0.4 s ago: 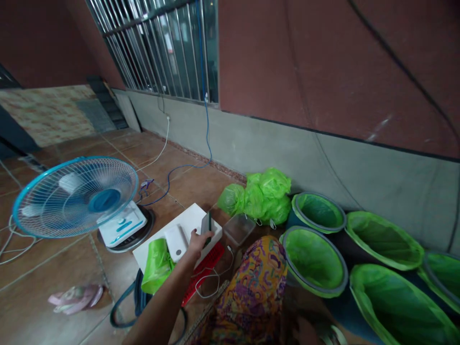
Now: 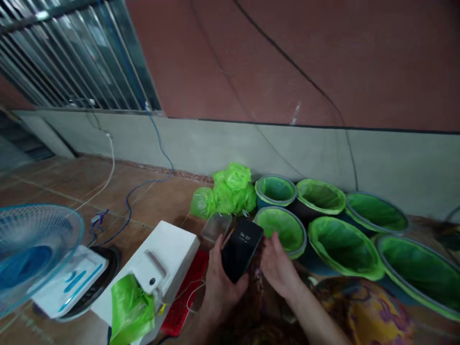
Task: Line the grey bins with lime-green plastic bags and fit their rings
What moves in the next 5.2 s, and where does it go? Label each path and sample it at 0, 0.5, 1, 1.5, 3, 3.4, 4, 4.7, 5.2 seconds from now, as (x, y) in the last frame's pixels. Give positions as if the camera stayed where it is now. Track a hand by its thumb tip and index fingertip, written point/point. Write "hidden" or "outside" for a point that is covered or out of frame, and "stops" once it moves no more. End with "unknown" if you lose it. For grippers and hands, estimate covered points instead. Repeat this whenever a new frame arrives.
black smartphone: (241, 249) (259, 266) (257, 257) (255, 240) (247, 243) (254, 244) stops
left hand: (243, 270)/(221, 237) (239, 253)/(264, 267) (242, 248)/(273, 271) (239, 236)/(269, 250) (235, 239)/(263, 253) (238, 240)/(269, 252) stops
right hand: (273, 232)/(253, 231) (287, 235)/(263, 240) (281, 226)/(258, 230) (273, 235)/(262, 244) (261, 239)/(259, 251) (268, 240)/(268, 254) stops

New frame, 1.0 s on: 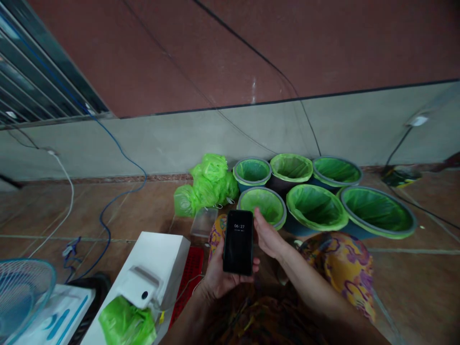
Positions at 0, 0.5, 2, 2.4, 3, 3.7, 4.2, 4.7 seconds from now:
black smartphone: (239, 242) (234, 227) (227, 232) (234, 231) stops
left hand: (223, 238)/(254, 250) (218, 228)/(248, 232) (215, 232)/(242, 237) (219, 231)/(248, 234) stops
right hand: (254, 207)/(235, 217) (249, 217)/(242, 229) (237, 225)/(238, 236) (245, 224)/(248, 237) (247, 225)/(247, 235) (246, 227)/(247, 236) (246, 226)/(247, 238) (245, 226)/(244, 235)

